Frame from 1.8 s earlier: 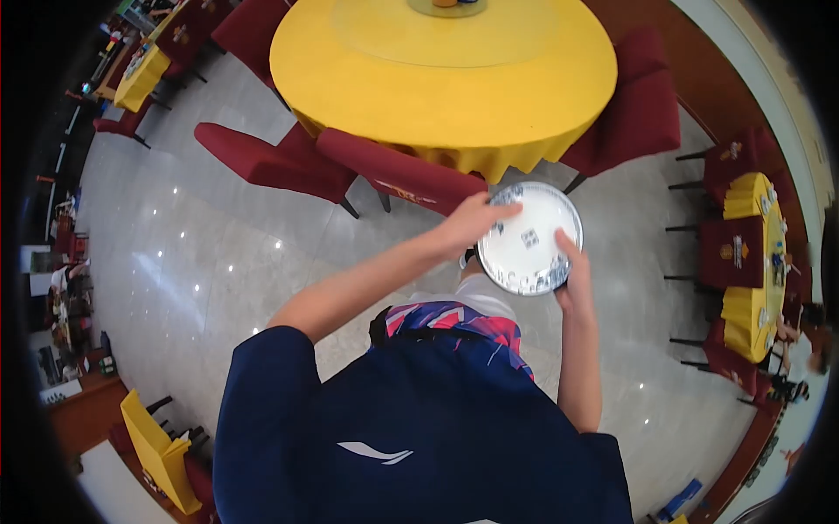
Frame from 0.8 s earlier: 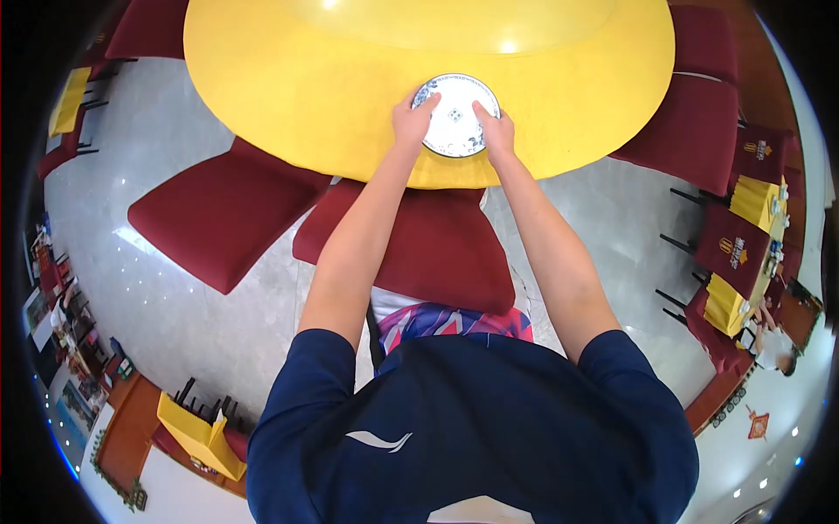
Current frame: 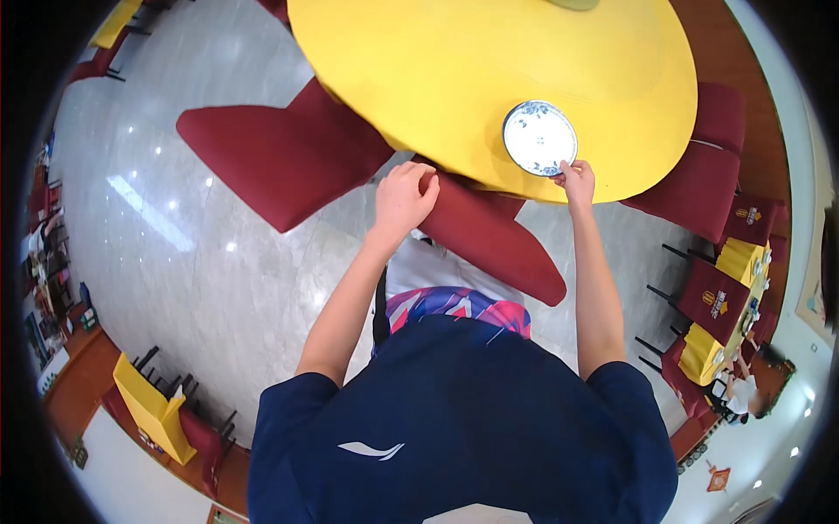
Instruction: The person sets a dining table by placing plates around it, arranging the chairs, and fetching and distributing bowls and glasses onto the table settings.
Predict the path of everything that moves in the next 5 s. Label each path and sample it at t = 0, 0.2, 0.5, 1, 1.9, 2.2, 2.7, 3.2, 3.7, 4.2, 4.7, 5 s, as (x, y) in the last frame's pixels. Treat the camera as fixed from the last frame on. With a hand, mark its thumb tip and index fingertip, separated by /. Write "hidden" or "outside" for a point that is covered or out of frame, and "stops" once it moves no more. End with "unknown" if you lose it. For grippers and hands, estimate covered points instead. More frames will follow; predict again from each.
blue floral plate with center emblem: (539, 138) (492, 112) (407, 63) (402, 56) (391, 56) stops
blue floral white plate: hidden (543, 127) (543, 127) (543, 127) (558, 136) (578, 144) (669, 144) (662, 137) stops
blue floral white plate: hidden hidden hidden hidden hidden hidden (528, 132) (541, 133) (582, 143) (694, 138) (695, 123) (684, 94)
left hand: (435, 182)/(430, 174) (420, 173)/(421, 170) (415, 173)/(416, 173) (418, 172)/(423, 172) (426, 174)/(432, 171) (499, 176)/(490, 168) (530, 152)/(532, 165) (543, 155)/(544, 171) (579, 165)/(587, 179) (688, 149)/(686, 164) (660, 142)/(657, 151) (606, 185)/(604, 189)
right hand: (560, 162)/(563, 164) (520, 133)/(524, 134) (429, 76)/(436, 76) (433, 72)/(438, 78) (563, 142)/(566, 145) (578, 144)/(574, 151) (668, 157)/(663, 163) (660, 153)/(654, 160) (657, 160)/(651, 171) (701, 139)/(694, 141) (706, 130)/(700, 129) (691, 105)/(687, 104)

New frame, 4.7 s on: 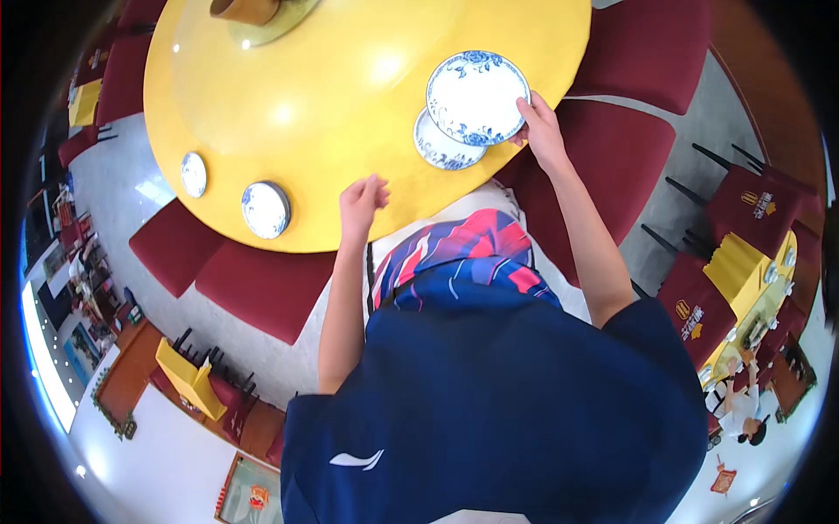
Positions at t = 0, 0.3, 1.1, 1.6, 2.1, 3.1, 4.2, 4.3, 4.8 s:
blue floral white plate: (477, 98) (540, 27) (543, 2) stops
blue floral white plate: (264, 210) (264, 210) (264, 210) (261, 213) (250, 226) (223, 336) (141, 283) (136, 276) (102, 231)
blue floral white plate: hidden hidden hidden hidden (272, 194) (268, 209) (168, 201) (159, 199) (149, 157)
left hand: (374, 176)/(385, 184) (344, 236)/(353, 236) (269, 235)/(273, 240) (258, 233)/(263, 242) (245, 241)/(251, 236) (228, 349)/(226, 339) (140, 290)/(143, 278) (134, 281)/(137, 271) (103, 237)/(105, 232)
right hand: (520, 98)/(509, 100) (561, 42)/(554, 42) (566, 42)/(564, 48) (317, 186)/(323, 180) (279, 207)/(293, 204) (275, 208)/(288, 214) (171, 214)/(174, 213) (162, 211)/(165, 211) (149, 170)/(153, 166)

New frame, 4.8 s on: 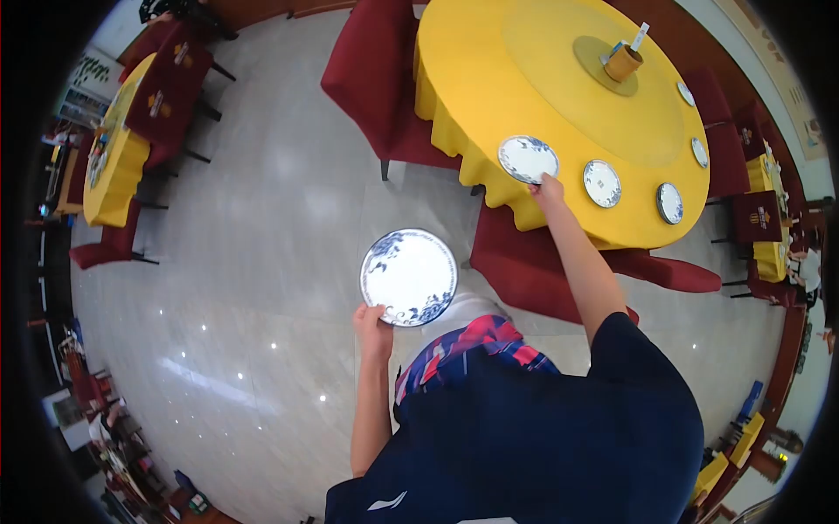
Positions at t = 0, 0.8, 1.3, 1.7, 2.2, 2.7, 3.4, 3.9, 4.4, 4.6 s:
blue floral white plate: (409, 276) (390, 70) (466, 1) (468, 15) (477, 10) stops
blue floral white plate: (527, 160) (473, 84) (471, 82) (459, 63) (462, 57) stops
dark red covered chair: (531, 269) (531, 269) (531, 269) (531, 269) (531, 269) (531, 269) (549, 307) (516, 363) (521, 360) (529, 346)
left hand: (381, 306)/(385, 293) (359, 80)/(366, 77) (450, 2)/(452, 3) (450, 21)/(449, 18) (446, 11)/(443, 17) (430, 72)/(436, 84) (517, 295)/(513, 297) (478, 383)/(477, 380) (484, 378)/(475, 375) (494, 358)/(477, 355)
right hand: (542, 171)/(537, 172) (474, 98)/(465, 109) (472, 96)/(459, 104) (452, 75)/(436, 80) (477, 113)/(462, 118) (622, 258)/(615, 253) (623, 332)/(624, 332) (567, 412)/(570, 410) (594, 408)/(590, 399) (613, 394)/(607, 388)

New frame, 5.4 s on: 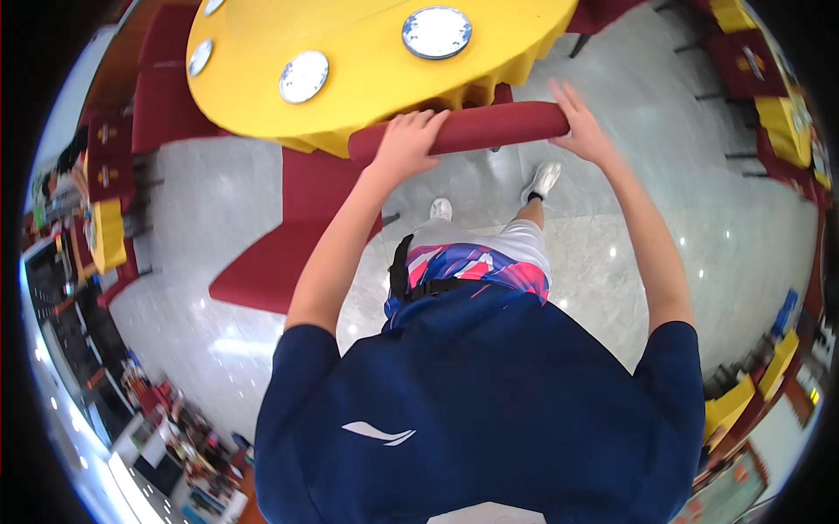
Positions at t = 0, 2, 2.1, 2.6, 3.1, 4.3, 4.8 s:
blue floral white plate: (437, 31) (437, 31) (437, 31) (437, 31) (437, 31) (430, 25) outside
dark red covered chair: (465, 128) (470, 204) stops
dark red covered chair: (603, 13) outside outside outside outside outside outside
left hand: (436, 151)/(442, 110) (465, 62)/(459, 70) (440, 65)/(432, 70) (435, 55)/(435, 63) (436, 55)/(440, 68) (435, 28)/(416, 39) outside
right hand: (554, 133)/(564, 84) outside outside outside outside/(699, 2) outside outside

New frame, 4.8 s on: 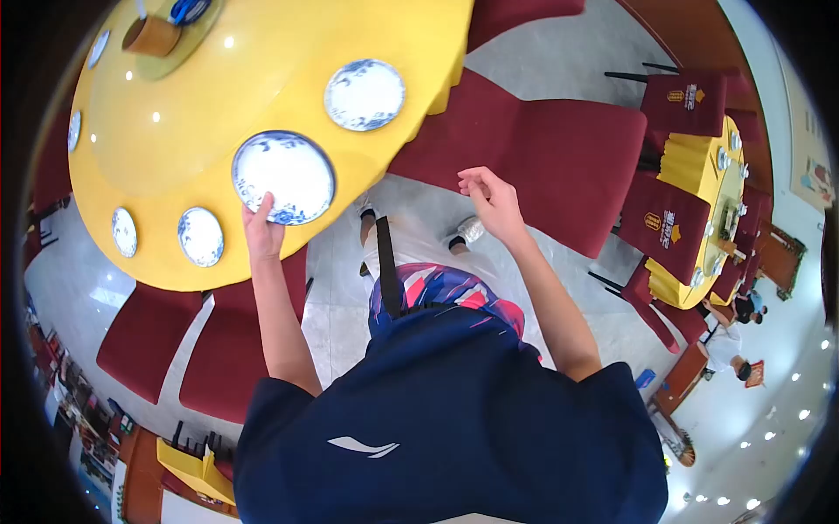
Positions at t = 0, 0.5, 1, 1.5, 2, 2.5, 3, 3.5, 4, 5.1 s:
blue floral white plate: (283, 177) (589, 211) (638, 152) (651, 48) outside hidden hidden hidden hidden hidden
blue floral white plate: (287, 179) (588, 213) (635, 153) (644, 50) outside outside outside outside outside hidden
left hand: (267, 193)/(260, 176) (591, 224)/(584, 206) (643, 166)/(632, 148) (661, 58)/(644, 46) outside unknown
right hand: (473, 183)/(465, 176) (655, 257)/(648, 250) (678, 193)/(671, 189) (696, 82)/(689, 82) outside unknown

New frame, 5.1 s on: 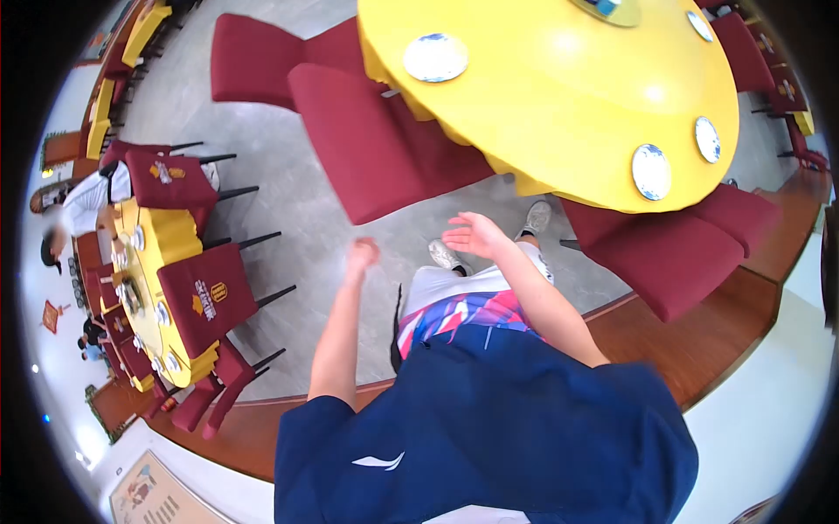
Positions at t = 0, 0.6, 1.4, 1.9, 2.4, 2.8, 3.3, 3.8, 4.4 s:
dark red covered chair: (374, 141) (346, 139) (269, 193) (301, 204) (523, 234) stops
dark red covered chair: (655, 259) (655, 259) (655, 259) (655, 259) (655, 259) (668, 267) (671, 261) (675, 260) (669, 270)
left hand: (371, 240)/(373, 238) (332, 137)/(303, 128) (252, 194)/(236, 181) (253, 197)/(236, 190) (536, 262)/(518, 262) (658, 280)/(645, 303) (657, 279)/(651, 296) (672, 302)/(665, 304) (662, 317)/(657, 308)
right hand: (462, 210)/(450, 219) (393, 186)/(374, 195) (310, 227)/(297, 234) (382, 276)/(378, 267) (604, 377)/(599, 367) (700, 298)/(699, 310) (705, 291)/(714, 304) (723, 295)/(729, 281) (729, 266)/(726, 253)

